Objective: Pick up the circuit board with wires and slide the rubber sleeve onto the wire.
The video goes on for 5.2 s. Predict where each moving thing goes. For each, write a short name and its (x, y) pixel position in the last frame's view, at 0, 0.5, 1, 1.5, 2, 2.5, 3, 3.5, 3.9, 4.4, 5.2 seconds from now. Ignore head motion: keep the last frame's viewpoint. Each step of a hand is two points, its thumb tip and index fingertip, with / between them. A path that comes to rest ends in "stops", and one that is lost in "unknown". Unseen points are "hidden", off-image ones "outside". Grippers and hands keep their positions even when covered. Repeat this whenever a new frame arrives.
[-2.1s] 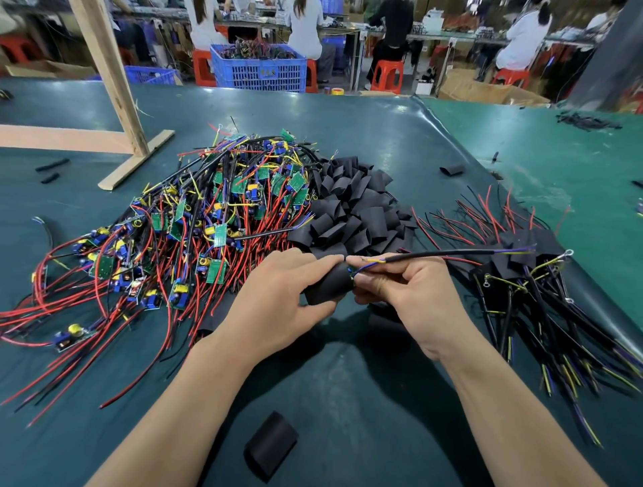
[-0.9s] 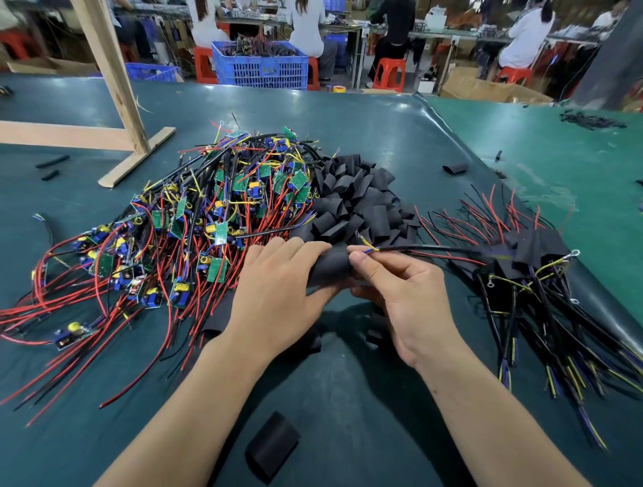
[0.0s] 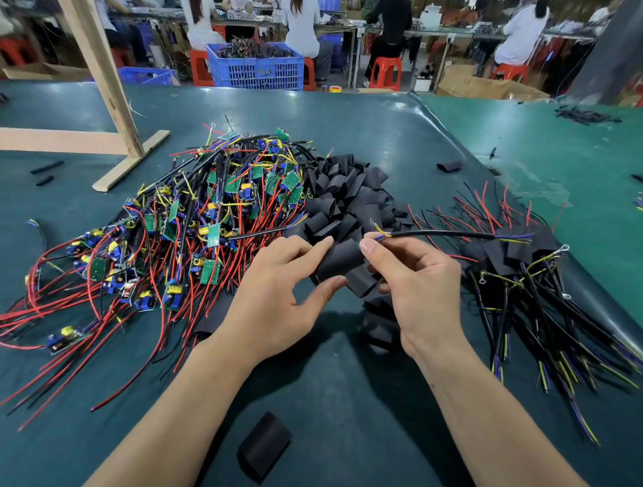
circuit board with wires: (364, 249) (353, 252) (341, 257) (345, 253) (353, 249) (357, 246) (411, 217) (519, 235) (529, 257) stops
black rubber sleeve: (339, 259) (329, 262) (327, 265) (332, 263) (329, 263) (330, 259) (388, 217) (501, 231) (527, 250) stops
left hand: (343, 276)/(330, 238) (341, 275)/(331, 233) (329, 277)/(328, 238) (342, 282)/(332, 232) (340, 277)/(333, 237) (342, 276)/(335, 228) (300, 233)/(285, 208) (295, 253)/(288, 247) (294, 257)/(290, 253) (296, 256)/(292, 252) (281, 264)/(280, 255)
right hand: (363, 241)/(365, 238) (354, 246)/(351, 248) (347, 252)/(338, 259) (350, 249)/(343, 253) (358, 246)/(358, 253) (359, 244)/(362, 251) (407, 221)/(411, 227) (506, 239)/(504, 246) (432, 233)/(408, 247) (445, 258)/(429, 252) (415, 263)/(419, 289)

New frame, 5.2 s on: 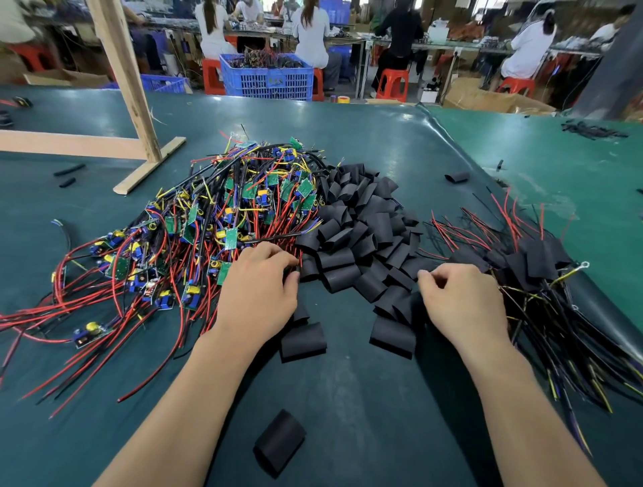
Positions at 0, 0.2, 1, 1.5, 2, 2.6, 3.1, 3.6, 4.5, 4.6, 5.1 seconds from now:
circuit board with wires: hidden hidden hidden hidden (252, 225) (356, 251) (434, 227) (360, 255) (354, 292) (355, 287) (465, 225)
left hand: (295, 268)/(294, 260) (302, 273)/(296, 257) (279, 237)/(277, 231) (279, 258)/(281, 244) (252, 225)/(257, 212) (350, 290)/(360, 281) (343, 264)/(342, 262) (327, 238)/(342, 245) (334, 250)/(355, 256) (334, 248)/(354, 260) (353, 303)/(344, 294)
right hand: (425, 271)/(428, 296) (417, 269)/(418, 286) (376, 271)/(393, 256) (387, 252)/(402, 250) (354, 271)/(360, 262) (350, 267)/(351, 230) (447, 228)/(429, 214) (366, 262)/(355, 246) (346, 313)/(322, 330) (352, 311)/(326, 317) (432, 236)/(423, 221)

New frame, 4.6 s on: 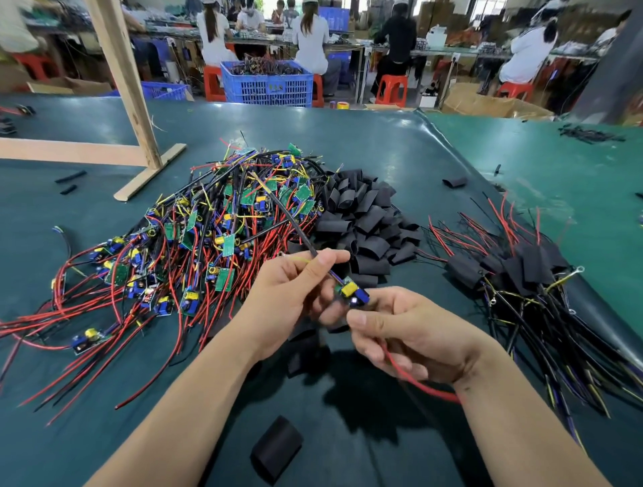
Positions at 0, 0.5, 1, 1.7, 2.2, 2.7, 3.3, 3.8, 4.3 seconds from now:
circuit board with wires: (352, 292) (461, 230) (449, 237) (451, 236) (459, 232) (452, 234) (457, 231) (446, 233) (441, 235)
black rubber sleeve: (336, 318) (336, 318) (336, 318) (327, 327) (313, 322) (312, 321) (310, 274) (315, 286) (315, 285)
left hand: (331, 253)/(351, 265) (351, 308)/(341, 299) (314, 327)/(368, 306) (323, 332)/(361, 310) (299, 321)/(342, 305) (324, 329)/(337, 295) (315, 283)/(324, 247) (321, 294)/(339, 260) (321, 293)/(335, 259)
right hand: (348, 316)/(323, 322) (428, 241)/(419, 227) (411, 251)/(420, 223) (426, 239)/(420, 221) (428, 240)/(431, 216) (420, 243)/(426, 220) (422, 239)/(432, 215) (409, 243)/(421, 217) (404, 244)/(417, 219)

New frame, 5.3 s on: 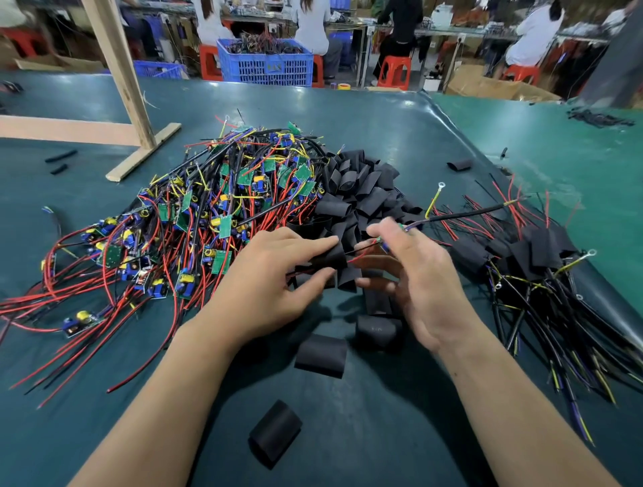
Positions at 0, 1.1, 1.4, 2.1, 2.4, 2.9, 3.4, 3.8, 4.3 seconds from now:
circuit board with wires: (386, 242) (353, 251) (359, 248) (359, 248) (361, 249) (364, 257) (363, 259) (353, 257) (348, 259)
black rubber sleeve: (329, 257) (332, 257) (335, 256) (335, 258) (338, 256) (341, 259) (343, 263) (330, 263) (335, 260)
left hand: (330, 272)/(336, 235) (337, 271)/(339, 241) (336, 269)/(342, 235) (337, 265)/(346, 236) (339, 267)/(345, 233) (344, 269)/(351, 240) (346, 272)/(352, 245) (345, 281)/(343, 251) (338, 283)/(341, 230)
right hand: (377, 225)/(366, 233) (361, 241)/(368, 241) (369, 242)/(372, 241) (368, 239)/(370, 241) (368, 242)/(372, 244) (372, 251)/(373, 249) (368, 260)/(371, 257) (364, 260)/(365, 253) (351, 262)/(358, 259)

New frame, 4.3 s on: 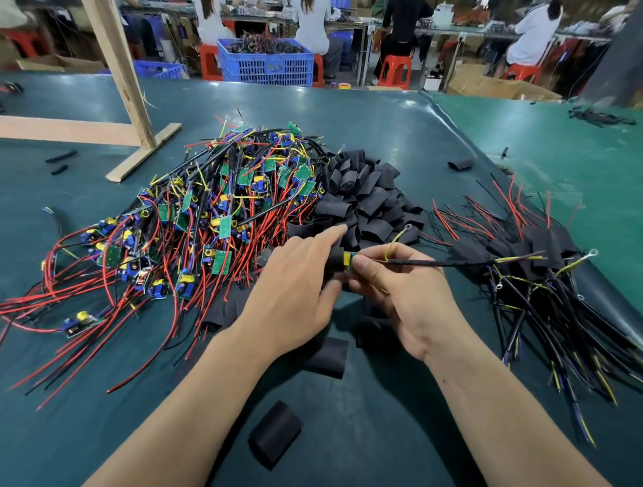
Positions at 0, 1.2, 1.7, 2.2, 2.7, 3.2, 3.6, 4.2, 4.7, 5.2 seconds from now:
circuit board with wires: (348, 259) (355, 262) (355, 272) (355, 263) (358, 266) (358, 264) (349, 243) (358, 247) (365, 243) (354, 245)
black rubber sleeve: (335, 260) (336, 266) (345, 276) (334, 265) (340, 269) (339, 267) (337, 241) (344, 241) (349, 240) (340, 238)
left hand: (338, 283)/(341, 229) (347, 278)/(348, 241) (337, 281)/(354, 244) (324, 271)/(337, 246) (351, 278)/(351, 241) (361, 295)/(350, 230) (327, 234)/(327, 228) (339, 246)/(340, 223) (344, 250)/(348, 224) (345, 254)/(342, 221)
right hand: (351, 262)/(358, 259) (363, 263)/(368, 263) (352, 274)/(363, 272) (354, 262)/(363, 262) (358, 267)/(361, 263) (356, 264)/(363, 264) (355, 245)/(360, 247) (361, 249)/(361, 247) (366, 244)/(368, 240) (359, 249)/(356, 248)

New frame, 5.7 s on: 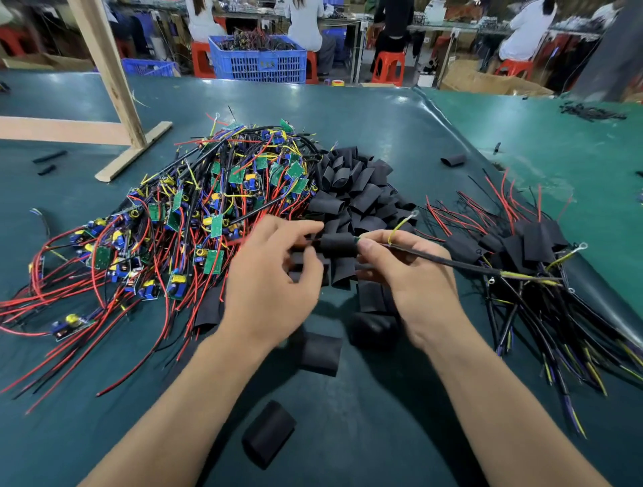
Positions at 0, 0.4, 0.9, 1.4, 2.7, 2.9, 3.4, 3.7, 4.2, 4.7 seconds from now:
circuit board with wires: (358, 245) (357, 252) (348, 258) (349, 266) (420, 207) (442, 204) (440, 215) (444, 209) (447, 209) (388, 226)
black rubber sleeve: (338, 245) (342, 258) (327, 261) (322, 270) hidden hidden hidden hidden hidden hidden
black rubber sleeve: hidden hidden hidden hidden (303, 247) (300, 239) (300, 230) (295, 226) (294, 230) (311, 243)
left hand: (313, 243)/(321, 218) (335, 271)/(337, 236) (329, 268)/(346, 232) (346, 277)/(345, 247) (310, 257)/(307, 223) (309, 247)/(313, 217) (312, 243)/(306, 201) (307, 238)/(299, 200) (306, 241)/(299, 206) (320, 257)/(319, 219)
right hand: (360, 242)/(359, 240) (356, 249)/(354, 250) (351, 257)/(348, 253) (361, 255)/(357, 265) (437, 208)/(439, 204) (458, 203)/(457, 198) (454, 211)/(456, 212) (459, 204)/(462, 206) (463, 205)/(465, 203) (405, 218)/(408, 216)

